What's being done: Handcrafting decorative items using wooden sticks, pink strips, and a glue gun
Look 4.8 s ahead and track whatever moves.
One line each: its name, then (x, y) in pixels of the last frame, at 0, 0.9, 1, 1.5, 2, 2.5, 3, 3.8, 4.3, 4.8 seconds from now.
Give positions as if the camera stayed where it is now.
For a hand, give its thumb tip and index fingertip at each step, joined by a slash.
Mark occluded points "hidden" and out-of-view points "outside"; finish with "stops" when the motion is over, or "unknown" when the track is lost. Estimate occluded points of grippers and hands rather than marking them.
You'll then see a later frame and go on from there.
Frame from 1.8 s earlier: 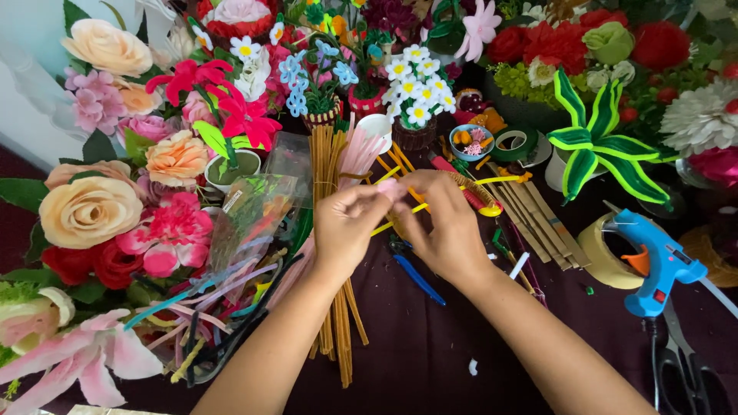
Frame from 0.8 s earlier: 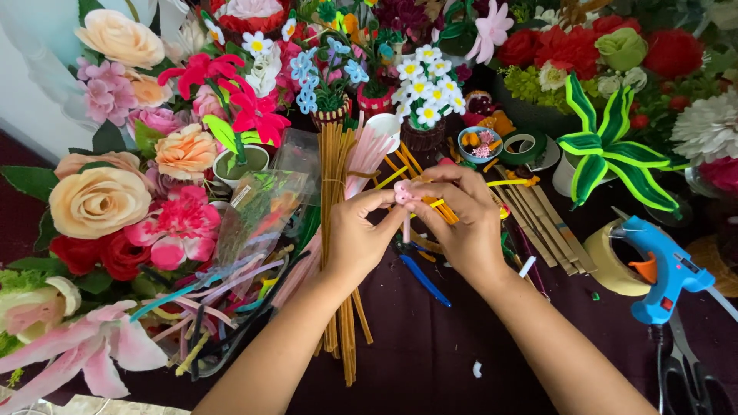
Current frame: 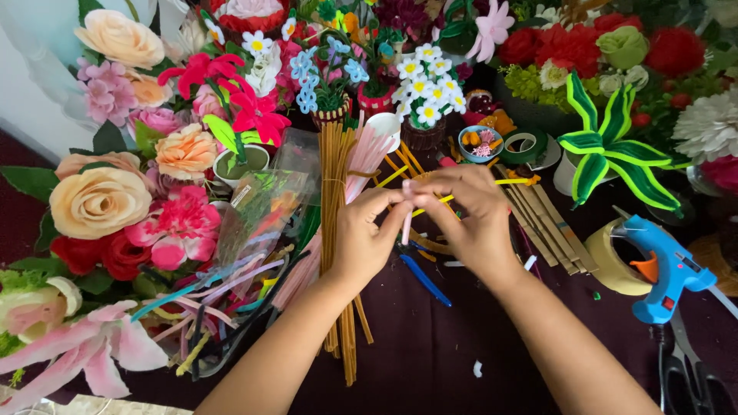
small pink pipe-cleaner flower: (408, 191) (424, 203) (420, 194) (416, 198) (428, 212) (423, 191) (414, 198) (410, 209) stops
left hand: (412, 202)/(417, 205) (418, 205)/(419, 210) (407, 198)/(413, 208) (416, 201)/(417, 214) (420, 210)/(419, 227) (402, 192)/(406, 179) (414, 200)/(414, 187) (409, 206)/(414, 202) (403, 202)/(407, 197) (408, 204)/(413, 204)
right hand: (411, 196)/(411, 189) (425, 189)/(422, 198) (432, 188)/(432, 171) (417, 202)/(419, 199) (426, 203)/(421, 201) (431, 179)/(431, 187) (418, 187)/(414, 197) (421, 205)/(415, 204) (421, 201)/(415, 192) (431, 205)/(419, 205)

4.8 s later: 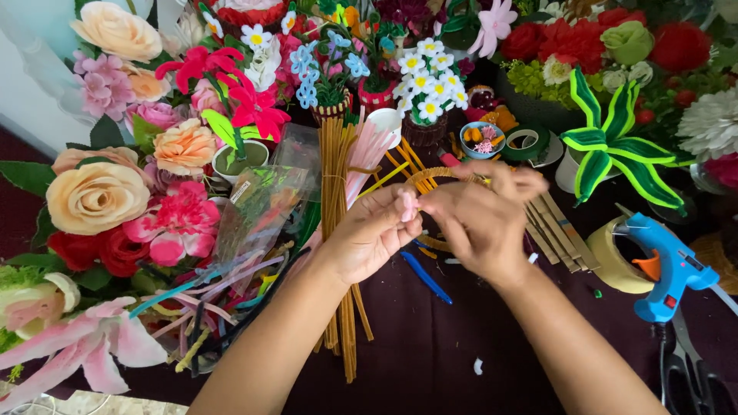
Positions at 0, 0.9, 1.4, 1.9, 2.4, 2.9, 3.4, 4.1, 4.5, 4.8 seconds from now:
small pink pipe-cleaner flower: (407, 205) (405, 188) (406, 189) (387, 177) (378, 171) (374, 167) (386, 177) (396, 184) stops
blue-handled wire cutters: (419, 269) (419, 269) (419, 269) (419, 269) (411, 259) (436, 199) (421, 203) (422, 209) stops
left hand: (409, 202)/(414, 201) (407, 191)/(410, 178) (406, 191)/(406, 170) (381, 184)/(386, 170) (374, 179)/(369, 149) (369, 177)/(361, 148) (385, 184)/(379, 156) (393, 192)/(390, 162) stops
right hand: (432, 202)/(420, 202) (431, 187)/(419, 192) (432, 189)/(418, 192) (422, 192)/(444, 147) (406, 267)/(423, 264) (435, 203)/(411, 197) (420, 216)/(435, 184) (420, 214)/(432, 189) stops

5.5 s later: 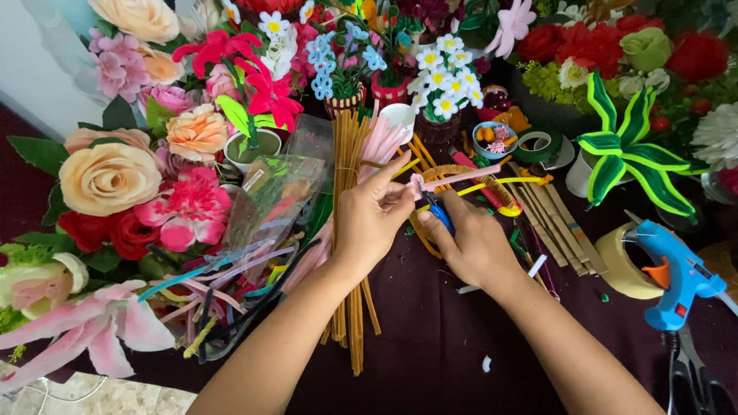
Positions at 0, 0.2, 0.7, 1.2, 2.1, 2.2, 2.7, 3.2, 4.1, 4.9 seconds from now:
small pink pipe-cleaner flower: (416, 186) (418, 185) (419, 187) (404, 174) (418, 187) (412, 181) (403, 164) (437, 193) (431, 189) (434, 198)
blue-handled wire cutters: (437, 211) (439, 211) (442, 210) (438, 205) (444, 205) (445, 205) (399, 281) (418, 279) stops
left hand: (408, 194)/(410, 150) (408, 196)/(410, 150) (410, 196)/(409, 147) (397, 179)/(401, 151) (412, 190)/(417, 164) (408, 186)/(413, 159) (397, 173)/(398, 154) (437, 199)/(440, 184) (434, 193)/(436, 170) (436, 199)/(440, 184)
right hand: (423, 217)/(432, 207) (431, 215)/(446, 204) (425, 212)/(445, 190) (427, 214)/(457, 191) (435, 209)/(435, 209) (436, 210)/(433, 208) (390, 293)/(398, 252) (435, 195)/(436, 184) (440, 192)/(437, 186) (445, 192)/(439, 191)

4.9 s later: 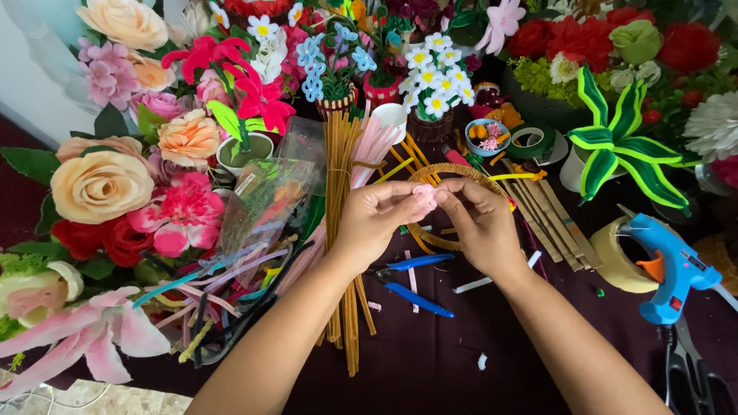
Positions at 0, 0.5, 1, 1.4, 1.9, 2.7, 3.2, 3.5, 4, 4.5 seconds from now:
left hand: (426, 198)/(430, 184) (428, 201)/(430, 186) (431, 204)/(430, 175) (426, 203)/(426, 165) (425, 200)/(431, 186) (424, 198)/(434, 185) (424, 200)/(432, 186) (420, 196)/(426, 180) (424, 194)/(427, 182) (427, 201)/(432, 191)

